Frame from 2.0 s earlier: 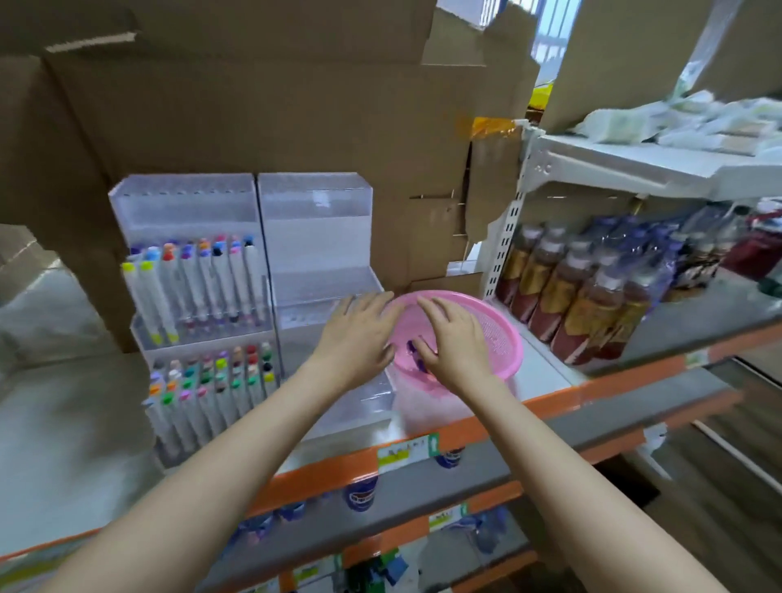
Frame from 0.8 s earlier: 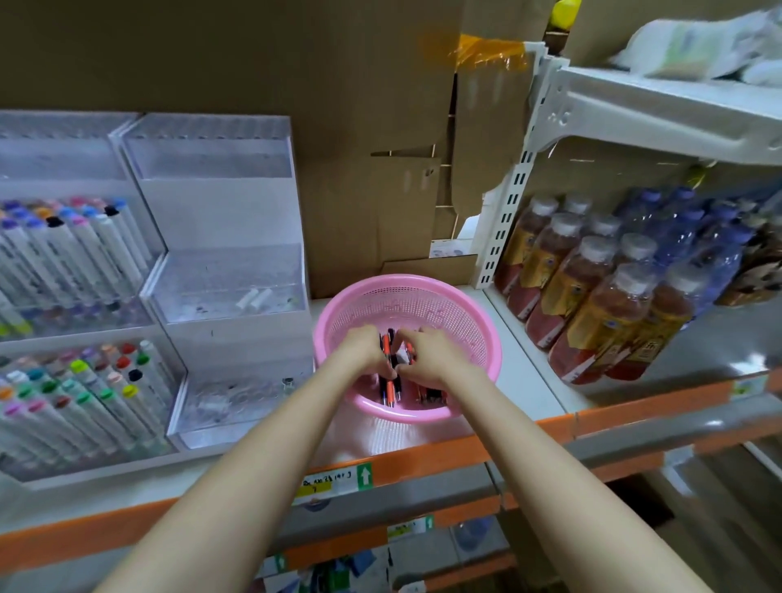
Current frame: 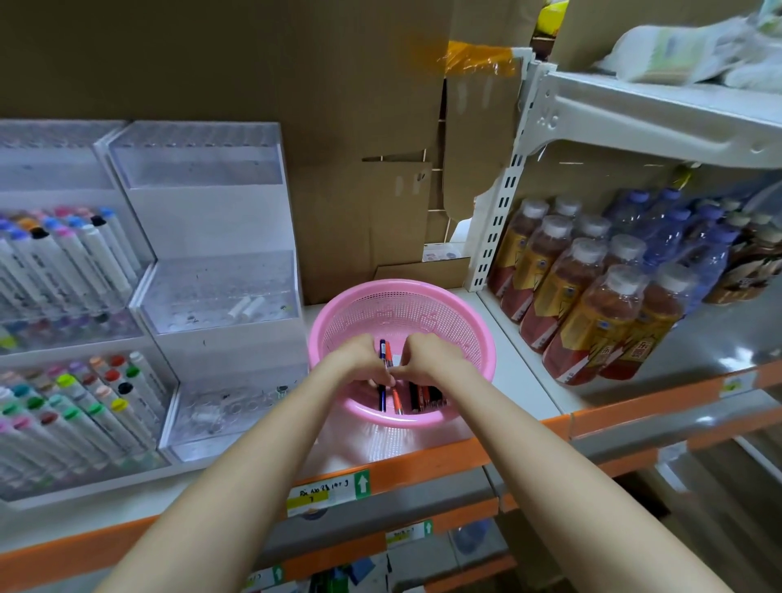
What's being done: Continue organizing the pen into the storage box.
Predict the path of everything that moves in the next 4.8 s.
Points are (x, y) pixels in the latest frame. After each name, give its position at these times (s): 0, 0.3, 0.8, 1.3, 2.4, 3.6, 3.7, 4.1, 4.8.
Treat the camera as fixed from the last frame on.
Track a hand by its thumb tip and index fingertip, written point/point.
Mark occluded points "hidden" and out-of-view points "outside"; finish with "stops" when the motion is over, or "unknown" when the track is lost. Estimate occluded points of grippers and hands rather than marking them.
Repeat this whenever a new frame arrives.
dark blue pen: (382, 375) (376, 372) (377, 339) (354, 326) (123, 374) (150, 406) (155, 410) (170, 420) (171, 427)
red pen: (392, 378) (394, 362) (393, 344) (370, 328) (156, 365) (183, 393) (185, 397) (188, 402) (184, 422)
left hand: (390, 385)/(380, 371) (378, 374)/(376, 350) (383, 321)/(382, 307) (359, 303)/(356, 297) (120, 347)/(115, 323) (148, 380)/(149, 356) (151, 386)/(157, 362) (159, 389)/(172, 364) (163, 395)/(170, 374)
right hand: (390, 372)/(411, 368) (387, 359)/(400, 352) (386, 331)/(388, 310) (360, 310)/(365, 303) (147, 341)/(155, 332) (172, 372)/(181, 352) (172, 376)/(182, 358) (179, 391)/(183, 364) (169, 389)/(179, 388)

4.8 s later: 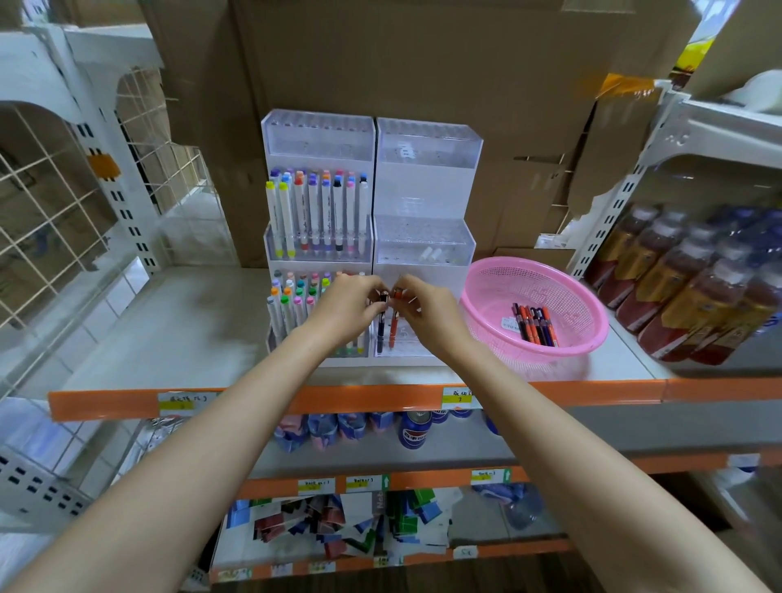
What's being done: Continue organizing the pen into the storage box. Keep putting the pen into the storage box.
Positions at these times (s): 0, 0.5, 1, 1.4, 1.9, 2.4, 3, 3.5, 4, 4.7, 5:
black pen: hidden hidden hidden hidden hidden hidden hidden hidden (503, 343) (505, 317) (513, 299)
red pen: hidden hidden hidden hidden hidden hidden hidden hidden hidden (534, 310) (540, 291)
left hand: (388, 300)/(388, 289) (386, 302)/(386, 292) (386, 301)/(385, 289) (387, 303)/(385, 292) (389, 297)/(381, 295) (417, 297)/(414, 269) (536, 305)/(532, 288) (528, 331)/(518, 300) (515, 329)/(509, 314) (509, 311)/(508, 281) (517, 286)/(525, 257)
right hand: (394, 296)/(397, 298) (394, 297)/(397, 298) (401, 306)/(396, 294) (406, 307)/(397, 296) (394, 305)/(397, 296) (411, 301)/(419, 279) (531, 312)/(532, 287) (531, 328)/(523, 293) (528, 322)/(525, 304) (538, 316)/(529, 279) (538, 290)/(532, 265)

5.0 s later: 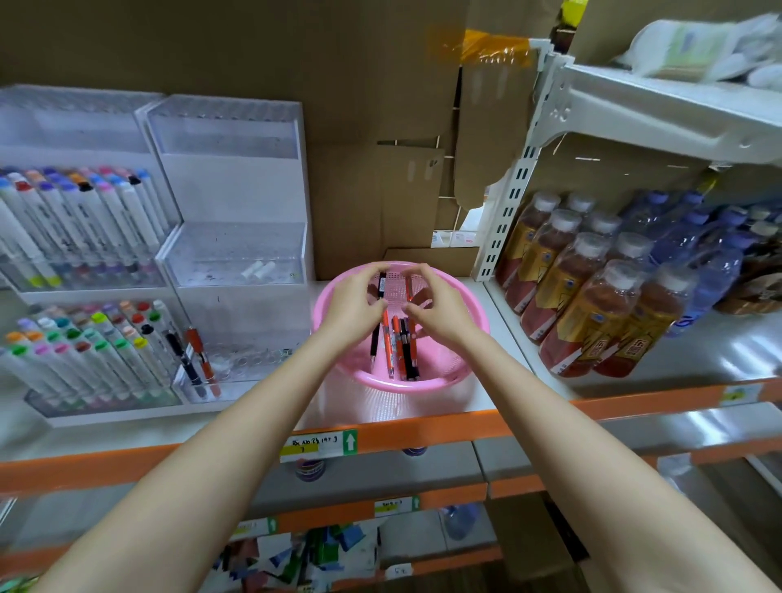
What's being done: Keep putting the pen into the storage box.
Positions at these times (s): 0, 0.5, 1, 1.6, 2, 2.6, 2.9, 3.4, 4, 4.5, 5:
black pen: (378, 318) (300, 286) (214, 312) (205, 327) (205, 330) (204, 352) (212, 361) (217, 362) stops
red pen: (411, 306) (341, 304) (249, 315) (244, 320) (245, 320) (236, 329) (241, 330) (240, 333) (234, 355) (233, 361) (240, 360)
left hand: (381, 301)/(391, 265) (301, 256)/(305, 220) (213, 279)/(223, 256) (208, 290)/(214, 280) (205, 295)/(214, 286) (204, 321)/(208, 313) (213, 332)/(221, 320) (218, 337)/(225, 323) (201, 338)/(197, 327) (197, 353)/(192, 328) (198, 350)/(195, 328)
right hand: (408, 305)/(401, 274) (328, 273)/(327, 246) (227, 287)/(239, 267) (227, 290)/(238, 271) (235, 295)/(234, 276) (231, 305)/(225, 285) (238, 309)/(229, 288) (239, 315)/(232, 293) (232, 332)/(221, 320) (230, 337)/(221, 331) (235, 328)/(235, 326)

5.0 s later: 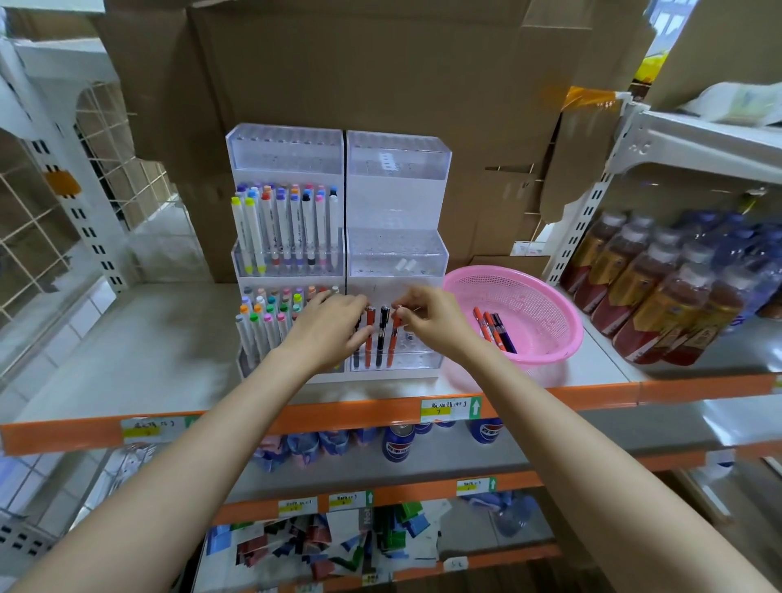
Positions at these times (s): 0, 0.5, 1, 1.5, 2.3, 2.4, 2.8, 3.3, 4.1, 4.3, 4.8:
red pen: (483, 325) (483, 325) hidden hidden hidden (477, 351) (476, 334) (485, 328) (483, 317) (496, 298) (443, 277)
black pen: hidden hidden hidden hidden (509, 345) (510, 346) (514, 343) (512, 333) (513, 314) (511, 301) (465, 277)
left hand: (375, 323)/(363, 308) (380, 321)/(374, 298) (421, 307)/(415, 279) (507, 313)/(501, 293) (487, 335)/(479, 329) (479, 337)/(477, 333) (478, 336)/(472, 311) (483, 314)/(490, 297) (484, 288)/(494, 279) (503, 274)/(505, 264) (450, 242)/(449, 241)
right hand: (400, 308)/(397, 307) (396, 313)/(393, 308) (434, 307)/(432, 289) (510, 318)/(501, 290) (504, 332)/(497, 321) (507, 333)/(495, 322) (516, 334)/(509, 326) (508, 312)/(499, 297) (512, 294)/(503, 277) (511, 280)/(501, 264) (467, 256)/(463, 238)

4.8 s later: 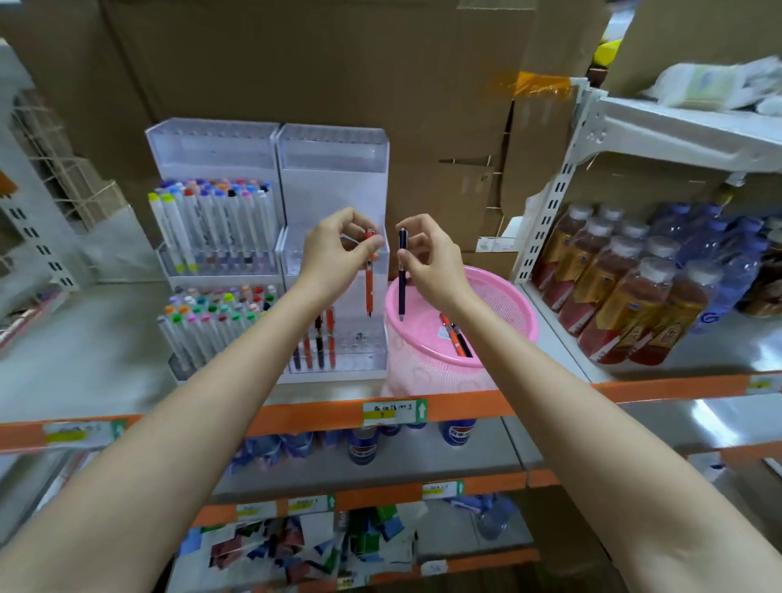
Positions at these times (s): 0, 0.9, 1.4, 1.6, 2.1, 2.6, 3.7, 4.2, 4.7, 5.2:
red pen: (369, 274) (334, 311) (338, 318) (340, 321) (341, 336) stops
black pen: (402, 274) (353, 303) (355, 308) (356, 310) (357, 311) (356, 311) (352, 334) stops
left hand: (380, 238)/(375, 236) (346, 282)/(336, 276) (352, 292)/(340, 285) (356, 299)/(343, 290) (352, 312)/(342, 299) (355, 317)/(345, 305) (340, 304)/(344, 301) (338, 315)/(338, 295) (332, 320)/(329, 294) (341, 307)/(340, 298)
right hand: (404, 252)/(399, 233) (362, 282)/(358, 262) (360, 287)/(357, 268) (362, 288)/(359, 269) (364, 289)/(359, 270) (362, 288)/(359, 269) (363, 311)/(359, 303) (361, 318)/(356, 310) (360, 310)/(354, 300) (358, 310)/(354, 302)

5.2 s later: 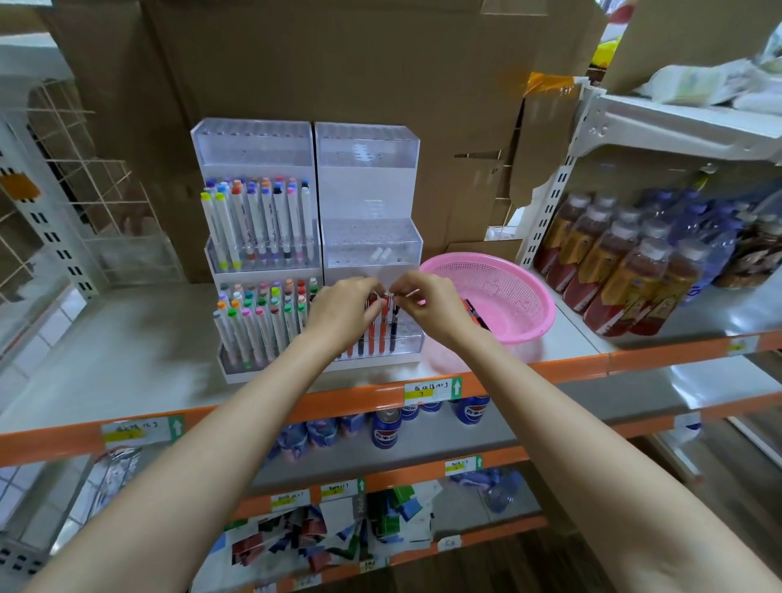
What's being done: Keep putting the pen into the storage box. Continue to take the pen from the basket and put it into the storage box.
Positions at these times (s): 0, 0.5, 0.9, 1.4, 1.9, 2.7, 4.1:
red pen: (470, 313) (470, 313) (470, 313) (472, 322) (467, 320) (457, 251) (405, 288)
black pen: (478, 315) (478, 315) (478, 315) (477, 326) (484, 323) (469, 268) (415, 287)
left hand: (386, 295)/(381, 287) (431, 284)/(421, 267) (488, 305)/(479, 288) (479, 325)/(459, 307) (470, 322)/(463, 312) (460, 244)/(456, 208) (419, 264)/(415, 244)
right hand: (400, 297)/(395, 290) (432, 289)/(427, 271) (484, 306)/(485, 276) (476, 318)/(474, 305) (479, 320)/(491, 316) (466, 257)/(468, 231) (410, 268)/(415, 249)

